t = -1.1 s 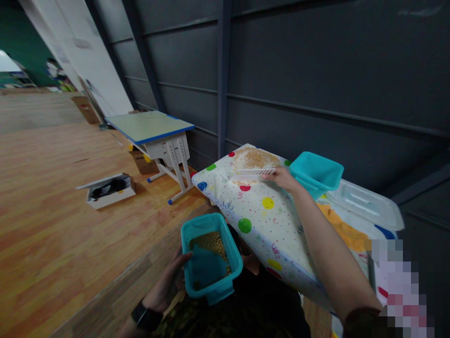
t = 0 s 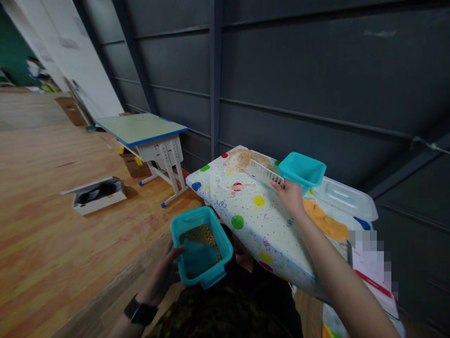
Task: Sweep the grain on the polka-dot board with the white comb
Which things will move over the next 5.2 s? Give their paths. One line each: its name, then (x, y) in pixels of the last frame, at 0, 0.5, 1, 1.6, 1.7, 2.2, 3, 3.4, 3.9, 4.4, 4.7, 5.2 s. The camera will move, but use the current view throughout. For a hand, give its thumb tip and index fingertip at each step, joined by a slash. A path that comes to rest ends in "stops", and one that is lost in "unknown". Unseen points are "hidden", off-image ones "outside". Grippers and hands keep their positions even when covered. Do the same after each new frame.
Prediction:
white slotted comb: (265, 175) (255, 178) (247, 180) (231, 185) (233, 187) (247, 184) (248, 184) (252, 182) (246, 176) (256, 189) (256, 187) (259, 193)
teal plastic box with grain: (201, 246) (204, 241) (205, 242) (207, 243) (207, 243) (207, 245) (211, 248) (217, 248) (218, 245) (218, 242) stops
left hand: (188, 245)/(182, 234) (192, 240)/(186, 229) (191, 239)/(186, 229) (192, 241)/(187, 231) (192, 241)/(187, 231) (194, 243)/(186, 232) (195, 246)/(187, 234) (202, 246)/(192, 234) unknown
right hand: (271, 181)/(278, 191) (261, 186)/(268, 196) (252, 189)/(261, 200) (235, 190)/(236, 198) (236, 191)/(238, 200) (251, 189)/(253, 198) (253, 189)/(256, 194) (255, 183)/(260, 189) (246, 179)/(252, 183) (259, 191)/(261, 193) (262, 189)/(265, 194) (264, 198)/(277, 215)

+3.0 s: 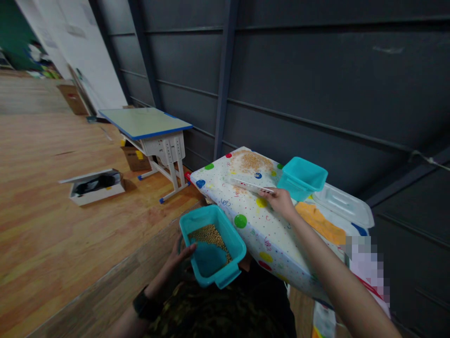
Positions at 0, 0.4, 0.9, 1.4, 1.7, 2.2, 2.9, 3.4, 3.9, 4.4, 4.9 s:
white slotted comb: (252, 185) (256, 183) (249, 177) (259, 190) (259, 188) (262, 194) (265, 197) (269, 203) (272, 209) (269, 202) (264, 197)
teal plastic box with grain: (212, 245) (218, 245) (219, 242) (219, 240) (218, 239) (221, 238) stops
right hand: (256, 190)/(258, 195) (259, 184)/(263, 190) (250, 179)/(255, 184) (263, 192)/(263, 194) (266, 191)/(267, 195) (267, 199)/(279, 216) (269, 204)/(282, 225) unknown

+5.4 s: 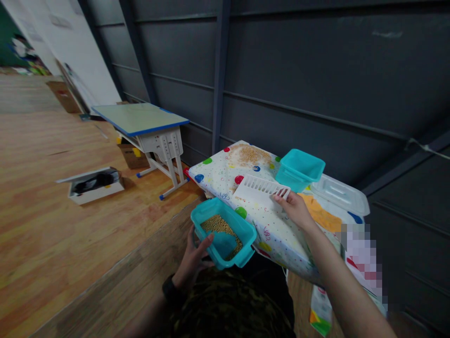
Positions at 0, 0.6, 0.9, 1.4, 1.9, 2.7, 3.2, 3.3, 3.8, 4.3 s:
white slotted comb: (261, 192) (259, 197) (259, 198) (255, 187) (251, 190) (252, 193) (257, 196) (261, 192) (256, 195) (258, 196)
right hand: (272, 194)/(274, 197) (270, 198)/(272, 201) (269, 200)/(272, 205) (263, 190)/(265, 195) (259, 192)/(262, 197) (261, 195)/(263, 201) (266, 198)/(268, 204) stops

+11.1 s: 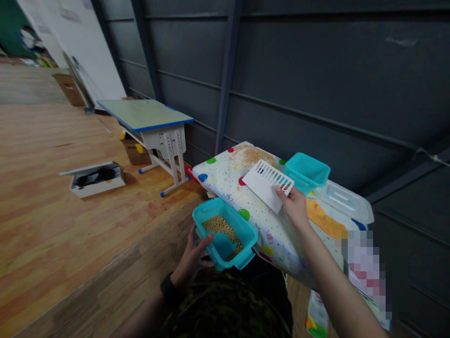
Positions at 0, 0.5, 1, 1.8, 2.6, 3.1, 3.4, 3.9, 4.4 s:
white slotted comb: (268, 184) (263, 185) (260, 184) (264, 184) (262, 180) (257, 183) stops
right hand: (274, 186)/(275, 189) (271, 186)/(271, 188) (269, 186)/(269, 188) (270, 186)/(270, 190) (269, 183)/(270, 184) (265, 186)/(266, 187) (262, 187)/(263, 189) (261, 188)/(261, 190) (264, 188)/(264, 191)

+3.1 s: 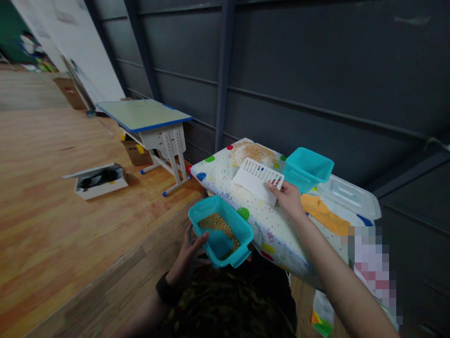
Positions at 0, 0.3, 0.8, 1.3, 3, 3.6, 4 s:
white slotted comb: (257, 180) (255, 182) (253, 184) (257, 183) (258, 189) (263, 192) (261, 193)
right hand: (265, 183)/(266, 184) (262, 184)/(263, 186) (261, 186)/(261, 188) (264, 185)/(265, 189) (266, 189)/(269, 193) stops

